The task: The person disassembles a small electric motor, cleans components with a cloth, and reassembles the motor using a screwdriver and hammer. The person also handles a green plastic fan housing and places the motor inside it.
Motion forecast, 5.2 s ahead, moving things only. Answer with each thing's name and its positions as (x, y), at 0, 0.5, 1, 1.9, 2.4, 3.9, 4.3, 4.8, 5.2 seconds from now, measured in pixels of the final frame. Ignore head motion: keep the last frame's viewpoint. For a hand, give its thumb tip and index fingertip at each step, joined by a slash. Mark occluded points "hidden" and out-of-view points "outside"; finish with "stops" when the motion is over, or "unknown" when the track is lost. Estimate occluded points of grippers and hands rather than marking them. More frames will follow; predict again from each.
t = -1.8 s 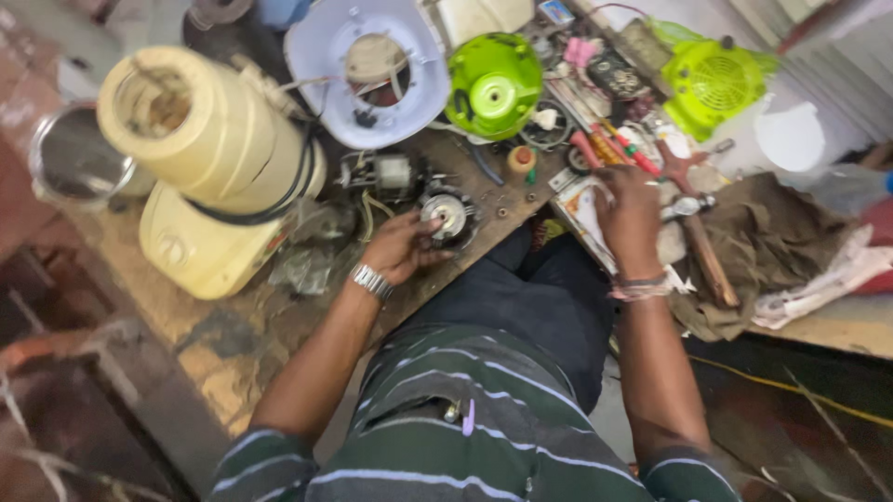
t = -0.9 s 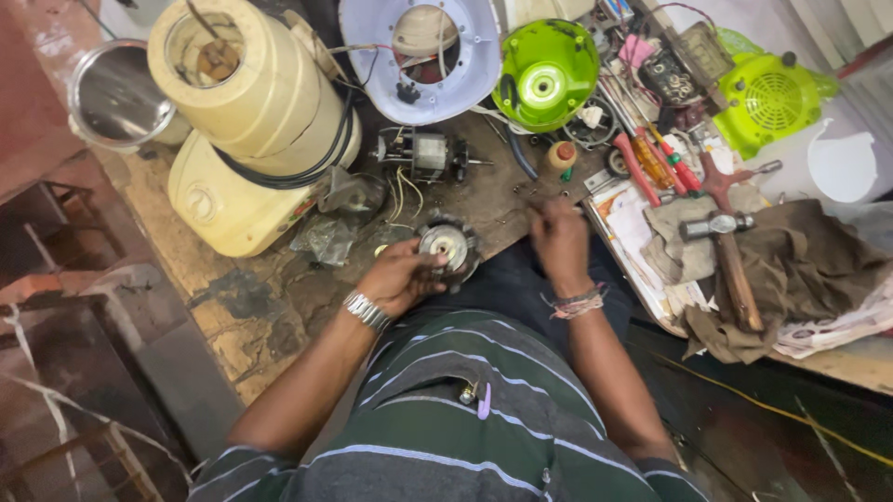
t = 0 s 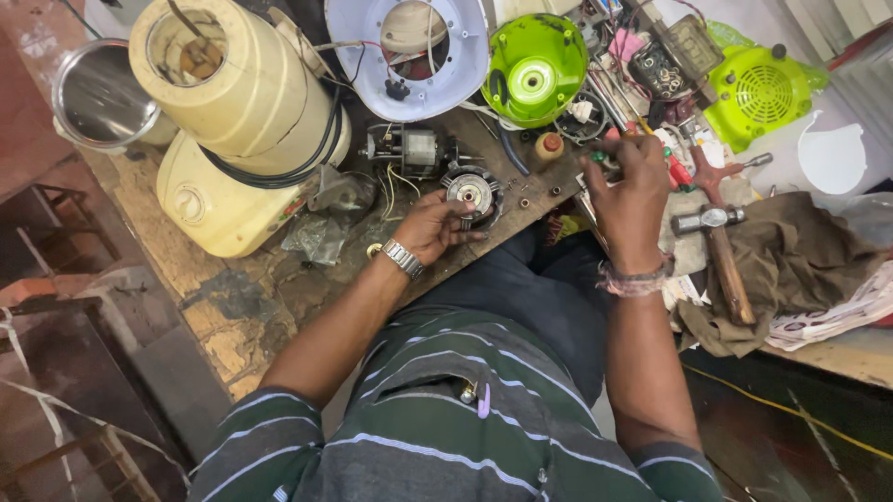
small green-handled screwdriver: (600, 158) (511, 177) hidden hidden hidden hidden hidden hidden hidden
left hand: (469, 206)/(472, 196) (471, 204)/(474, 193) (456, 182)/(470, 187) (457, 182)/(473, 186) (456, 183)/(473, 186) (449, 190)/(471, 188) (445, 184)/(466, 187) stops
right hand: (588, 162)/(599, 149) (503, 185)/(511, 150) (481, 195)/(472, 157) (477, 191)/(465, 161) (479, 194)/(464, 172) (470, 215)/(452, 180) (464, 221)/(436, 190) (474, 220)/(437, 192) (470, 218)/(443, 188)

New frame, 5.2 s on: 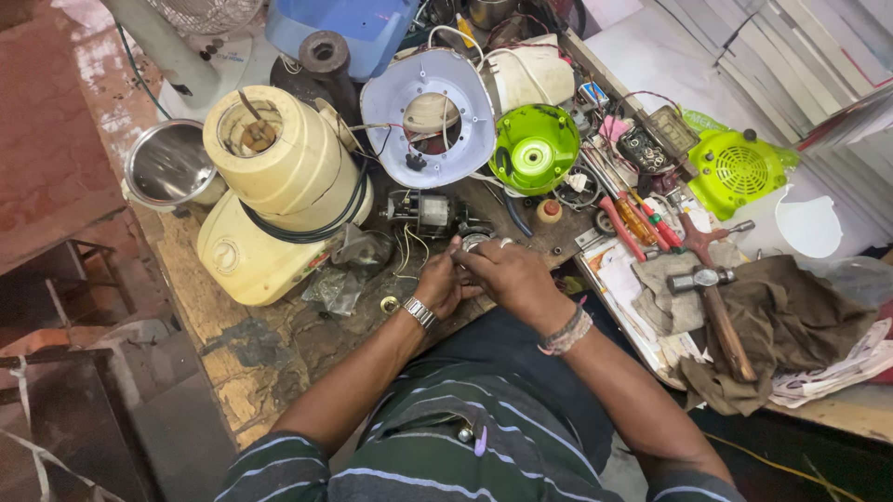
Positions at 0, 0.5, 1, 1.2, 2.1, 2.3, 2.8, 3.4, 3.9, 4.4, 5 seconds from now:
round metal motor end bracket: (473, 248) (474, 251) (479, 255) (478, 256) (471, 263) (468, 267) (478, 254) stops
right hand: (479, 273)/(454, 245) (486, 281)/(450, 246) (488, 236)/(481, 213) (482, 239)/(472, 217) (472, 254)/(437, 227) (467, 253)/(441, 224) (500, 232)/(490, 206) (499, 248)/(480, 226) (489, 251)/(461, 225) stops

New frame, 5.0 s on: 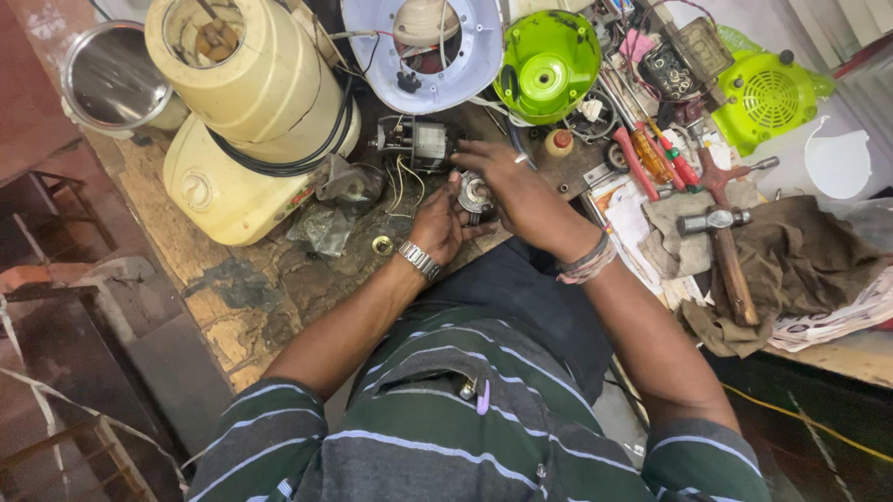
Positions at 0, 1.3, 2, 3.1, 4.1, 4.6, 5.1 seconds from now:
orange-handled screwdriver: (647, 149) (647, 149) (662, 145) (537, 146) (505, 105) (570, 130) (577, 99)
right hand: (495, 188)/(463, 158) (597, 184)/(602, 168) (659, 166)/(680, 150) (580, 138)/(562, 146) (484, 145)/(468, 137) (576, 113)/(535, 107) (543, 138)/(519, 133)

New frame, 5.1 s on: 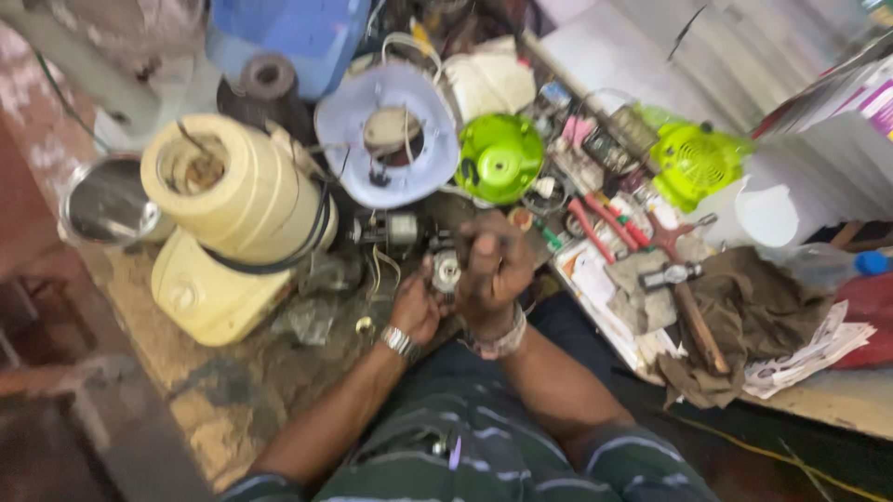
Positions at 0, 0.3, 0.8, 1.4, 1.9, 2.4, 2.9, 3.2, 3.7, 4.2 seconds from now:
orange-handled screwdriver: (482, 249) (474, 246) (473, 239) (460, 235) (474, 238) (478, 259) (489, 238) (480, 252) (465, 263) (471, 263)
left hand: (425, 258)/(444, 258) (426, 258)/(444, 259) (426, 257)/(448, 263) (426, 259)/(446, 261) (427, 259)/(450, 259) (431, 258)/(450, 259) (432, 254)/(449, 259) (431, 254)/(446, 260) (430, 256)/(444, 263) (443, 273)/(446, 265)
right hand: (494, 235)/(474, 229) (483, 256)/(462, 282) (474, 252)/(475, 266) (448, 230)/(433, 251) (463, 211)/(451, 224) (476, 235)/(466, 219) (479, 254)/(493, 187) (472, 270)/(474, 211) (459, 278)/(455, 226) (462, 278)/(459, 227)

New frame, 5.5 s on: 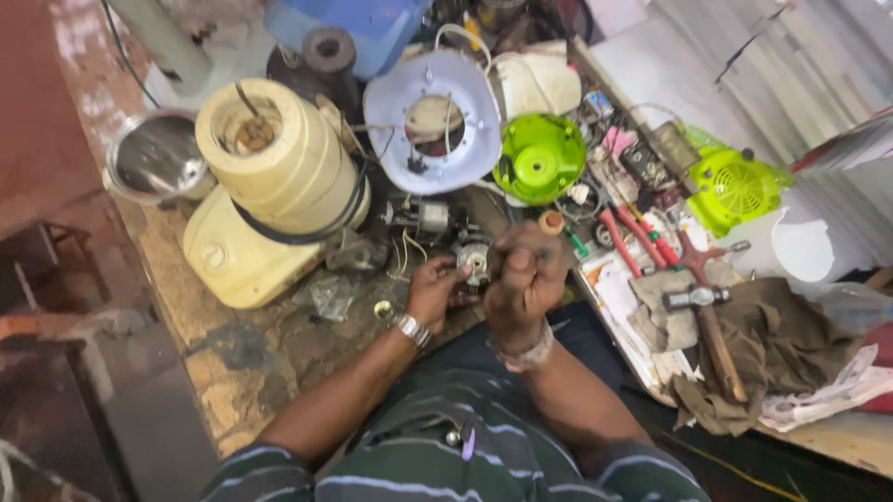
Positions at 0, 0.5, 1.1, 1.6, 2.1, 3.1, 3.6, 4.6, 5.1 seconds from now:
round metal motor end bracket: (474, 264) (467, 265) (472, 266) (470, 266) (464, 278) (463, 280) (460, 280) (479, 263) (481, 268)
orange-handled screwdriver: (513, 261) (498, 264) (509, 253) (501, 250) (492, 246) (502, 254) (492, 248) (506, 232) hidden
right hand: (520, 246)/(499, 241) (473, 244)/(465, 238) (530, 248)/(503, 241) (496, 223)/(469, 225) (463, 260)/(450, 276) (493, 275)/(474, 281) (466, 234)/(462, 241) (520, 193)/(506, 217) (487, 215)/(475, 233)

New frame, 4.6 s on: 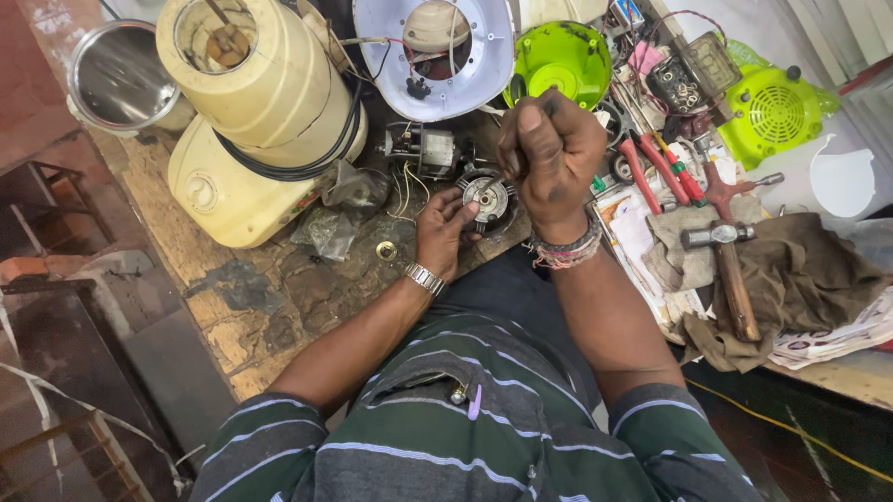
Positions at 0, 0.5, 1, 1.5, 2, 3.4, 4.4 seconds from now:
orange-handled screwdriver: (519, 160) hidden hidden hidden (484, 155) hidden (543, 172)
right hand: (538, 112)/(520, 142) (499, 138)/(483, 161) (530, 126)/(509, 131) (504, 110)/(477, 114) (469, 119)/(441, 149) (475, 139)/(460, 134) (520, 180)/(543, 150)

